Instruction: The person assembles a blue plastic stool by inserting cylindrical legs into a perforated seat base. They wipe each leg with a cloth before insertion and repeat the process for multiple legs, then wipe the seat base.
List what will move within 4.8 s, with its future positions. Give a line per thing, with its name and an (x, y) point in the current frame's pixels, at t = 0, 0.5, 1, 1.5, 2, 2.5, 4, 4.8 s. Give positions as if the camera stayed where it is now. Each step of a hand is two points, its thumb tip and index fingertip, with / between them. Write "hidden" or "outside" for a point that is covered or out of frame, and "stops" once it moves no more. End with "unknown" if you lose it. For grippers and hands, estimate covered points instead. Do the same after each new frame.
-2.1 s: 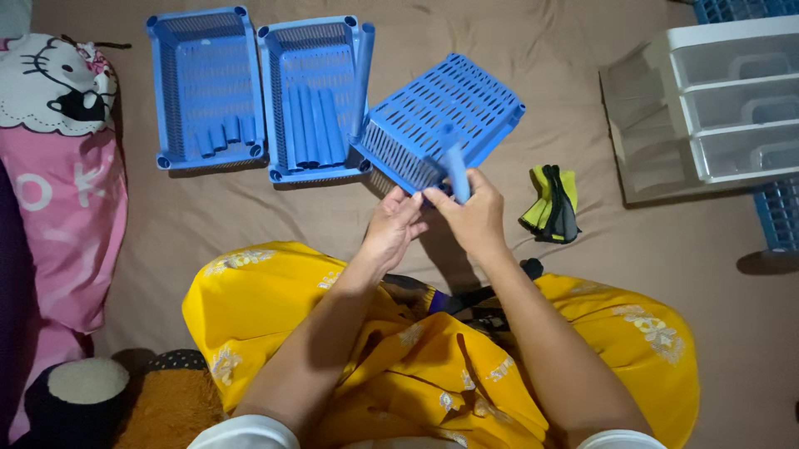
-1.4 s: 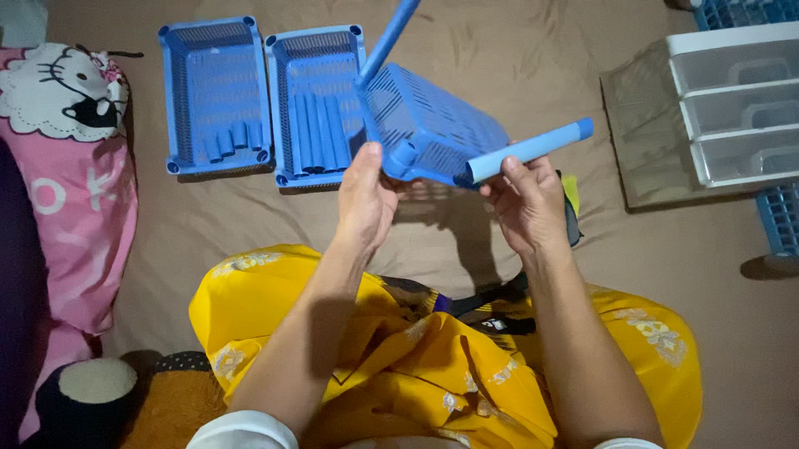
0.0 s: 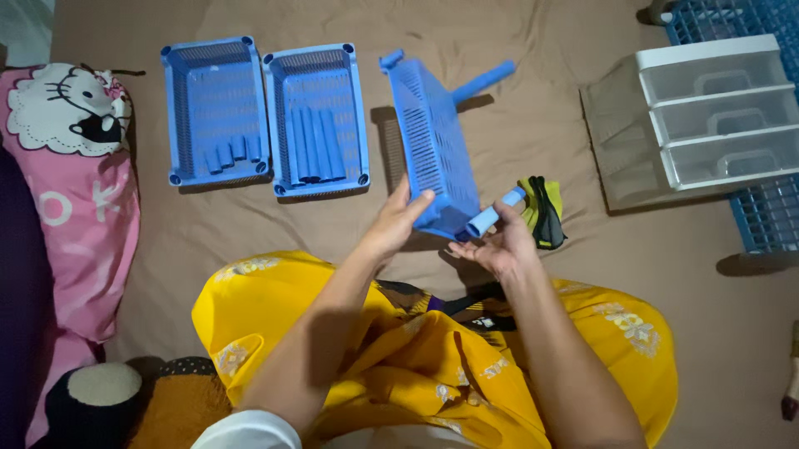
blue perforated plastic seat base: (432, 147) (422, 155) (419, 149) (422, 148) (423, 147) (421, 146) (420, 146) (415, 150)
pale blue cylindrical leg: (496, 212) (517, 192) (494, 195) (488, 195) (485, 196) (471, 205) (467, 210) (528, 215)
left hand: (430, 193)/(428, 164) (400, 187)/(397, 164) (397, 191)/(402, 169) (404, 195)/(413, 173) (409, 198)/(415, 176) (430, 215)/(406, 170) (399, 202)/(401, 179) (388, 188)/(391, 162)
right hand: (497, 203)/(481, 211) (504, 194)/(505, 192) (494, 194)/(489, 192) (486, 193)/(484, 189) (480, 196)/(480, 191) (495, 190)/(503, 177) (486, 208)/(489, 197) (549, 178)/(531, 193)

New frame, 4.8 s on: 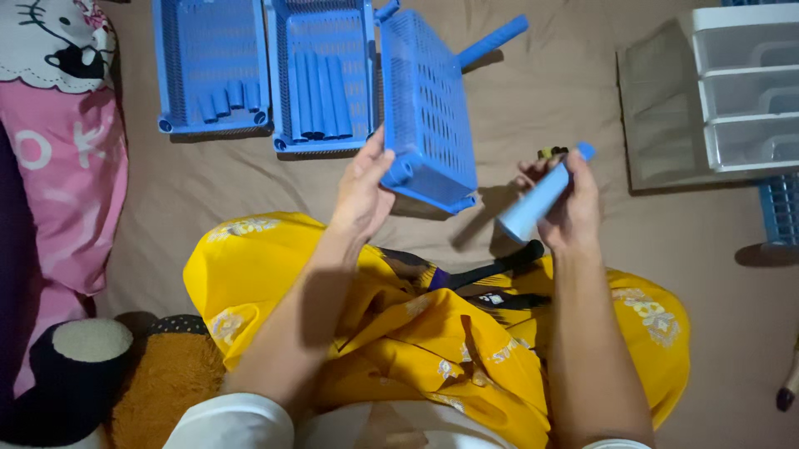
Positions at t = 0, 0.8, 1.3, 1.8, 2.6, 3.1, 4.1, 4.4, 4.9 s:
blue perforated plastic seat base: (426, 110) (421, 124) (433, 121) (440, 109) (444, 107) (438, 108) (431, 112) (422, 115) (438, 128)
pale blue cylindrical leg: (547, 192) (489, 202) (541, 158) (533, 132) (532, 128) (518, 147) (495, 154) (398, 106) (345, 95)
left hand: (392, 154)/(396, 122) (421, 176)/(421, 157) (423, 170)/(428, 153) (406, 136)/(419, 117) (413, 125)/(424, 102) (393, 127)/(425, 112) (387, 138)/(409, 120) (333, 124)/(356, 116) (320, 122)/(347, 118)
right hand: (575, 151)/(553, 168) (520, 163)/(495, 179) (568, 148)/(560, 142) (559, 123)/(556, 111) (546, 125)/(558, 106) (524, 145)/(537, 126) (492, 153)/(502, 133) (510, 159)/(517, 143) (519, 174)/(537, 148)

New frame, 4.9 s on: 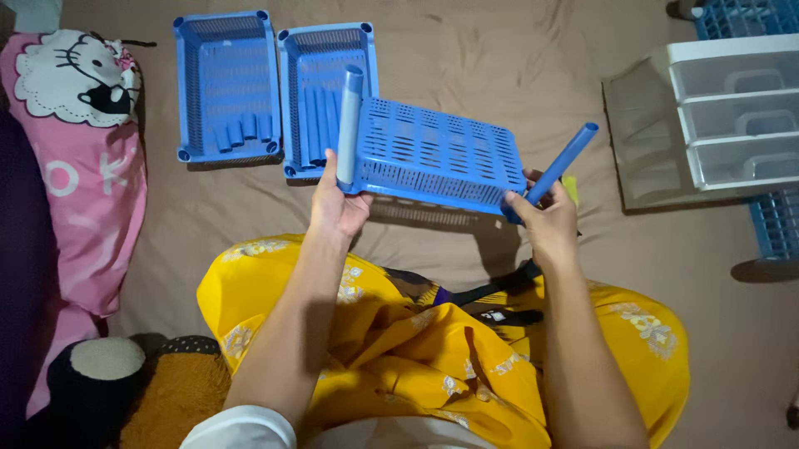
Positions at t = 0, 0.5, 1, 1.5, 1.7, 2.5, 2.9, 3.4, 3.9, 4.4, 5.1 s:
blue perforated plastic seat base: (433, 156) (425, 155) (476, 151) (464, 162) (462, 172) (478, 117) (467, 124) (455, 123) stops
pale blue cylindrical leg: (350, 127) (323, 115) (391, 49) (429, 34) (462, 42) (555, 37) (546, 54) (526, 65) stops
blue cylindrical leg: (340, 126) (340, 126) (340, 126) (340, 126) (340, 126) (340, 126) (340, 126) (340, 126) (345, 120) (389, 159) (426, 210)
yellow-green and black cloth: (569, 193) (569, 193) (569, 193) (569, 193) (569, 193) (569, 193) (569, 193) (569, 193) (569, 193) (533, 209) (425, 206)
left hand: (327, 152)/(351, 149) (307, 148)/(341, 136) (389, 157)/(410, 155) (400, 175)/(408, 157) (399, 171)/(413, 157) (391, 182)/(396, 178) (367, 171)/(365, 167) (346, 153)/(339, 148) (349, 145)/(342, 132) (388, 183)/(391, 165) (420, 237)/(425, 209)
right hand: (509, 195)/(525, 172) (573, 170)/(545, 174) (563, 185)/(540, 170) (537, 177)/(511, 176) (507, 183)/(488, 179) (486, 137)/(474, 136) (459, 150)/(442, 163) (463, 181)/(462, 183) (442, 191)/(439, 189) (529, 181)/(555, 163) (436, 225)/(430, 197)

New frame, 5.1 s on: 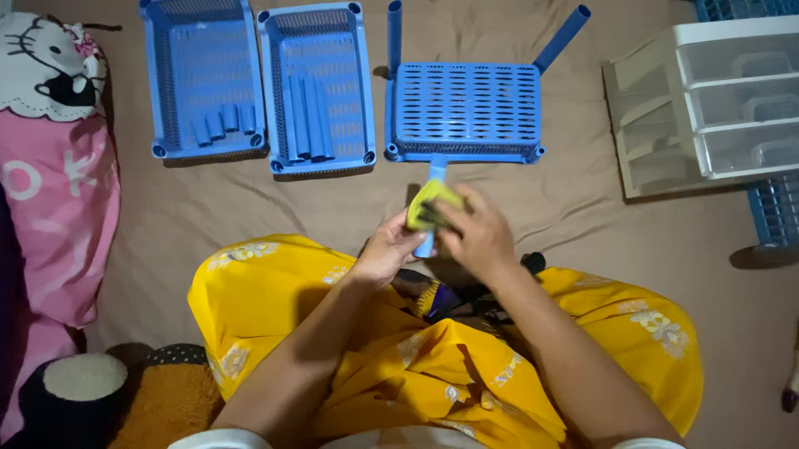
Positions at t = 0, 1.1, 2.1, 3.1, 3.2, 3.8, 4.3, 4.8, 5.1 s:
blue cylindrical leg: (432, 206) (405, 187) (429, 204) (411, 194) (416, 208) (411, 202) (420, 212) (408, 194) (415, 207)
yellow-green and black cloth: (433, 207) (407, 249) (482, 181) (415, 243) (435, 199) (422, 222) (441, 196) (406, 248) (427, 214)
left hand: (426, 236)/(430, 204) (387, 195)/(417, 199) (417, 212)/(426, 198) (397, 198)/(411, 186) (404, 203)/(419, 191) (397, 195)/(414, 199) (409, 205)/(425, 196) (393, 192)/(410, 184) (404, 200)/(421, 192)
right hand: (445, 226)/(438, 196) (413, 264)/(401, 238) (478, 184)/(489, 160) (427, 253)/(413, 228) (438, 217)/(435, 191) (424, 241)/(419, 215) (441, 213)/(444, 186) (415, 265)/(407, 239) (433, 235)/(430, 209)

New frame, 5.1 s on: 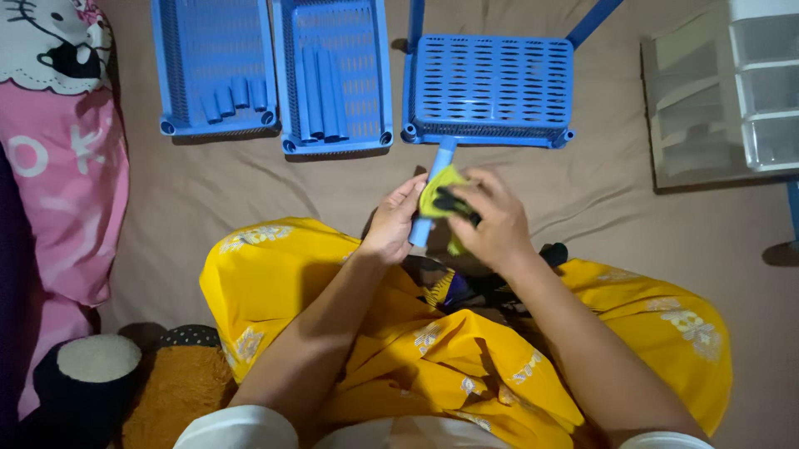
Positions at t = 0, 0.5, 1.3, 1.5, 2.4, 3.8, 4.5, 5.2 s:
blue perforated plastic seat base: (491, 89) (491, 89) (491, 89) (491, 89) (491, 89) (491, 89) (489, 85) (455, 99)
pale blue cylindrical leg: (594, 21) (594, 21) (594, 21) (594, 21) (594, 21) (594, 21) (623, 5) (581, 165)
blue cylindrical leg: (433, 191) (432, 195) (439, 194) (438, 203) (414, 171) (507, 139) (580, 116) (507, 155)
yellow-green and black cloth: (447, 200) (450, 191) (486, 174) (490, 178) (430, 220) (593, 211) stops
left hand: (420, 183)/(438, 175) (420, 185)/(436, 177) (433, 192)/(445, 174) (440, 197)/(448, 176) (405, 173)/(416, 161) (463, 180)/(461, 157) (440, 184)/(444, 174) (456, 199)/(448, 161)
right hand: (451, 221)/(450, 194) (457, 204)/(461, 178) (486, 181)/(497, 158) (490, 178)/(500, 156) (438, 239)/(431, 213) (503, 178)/(501, 165) (557, 145)/(572, 136) (478, 182)/(492, 192)

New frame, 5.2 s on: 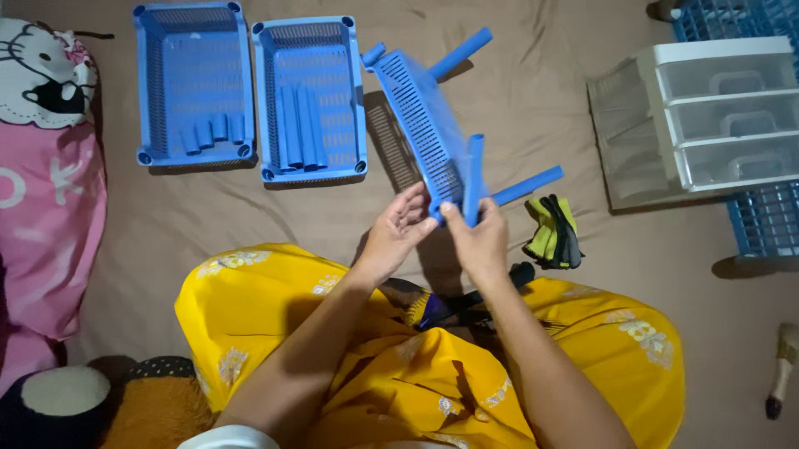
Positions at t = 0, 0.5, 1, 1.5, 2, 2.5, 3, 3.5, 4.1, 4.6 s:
pale blue cylindrical leg: (527, 186) (525, 181) hidden hidden hidden hidden (462, 216) stops
blue cylindrical leg: (473, 180) (514, 163) (509, 179) (499, 184) (493, 191) (488, 200) (488, 201) (483, 204) (476, 206) (472, 201)
left hand: (428, 220)/(421, 187) (421, 215)/(410, 177) (415, 203)/(399, 161) (419, 205)/(401, 160) (424, 215)/(413, 166) (429, 220)/(422, 184) (427, 218)/(411, 169) (440, 226)/(410, 167) (438, 224)/(410, 169) (418, 204)/(407, 165)
right hand: (448, 205)/(462, 214) (507, 186)/(492, 182) (483, 189)/(490, 182) (472, 195)/(480, 185) (472, 198)/(475, 193) (481, 199)/(466, 200) (506, 196)/(523, 168) (492, 203)/(507, 196) (487, 203)/(502, 196) (505, 187)/(508, 175)

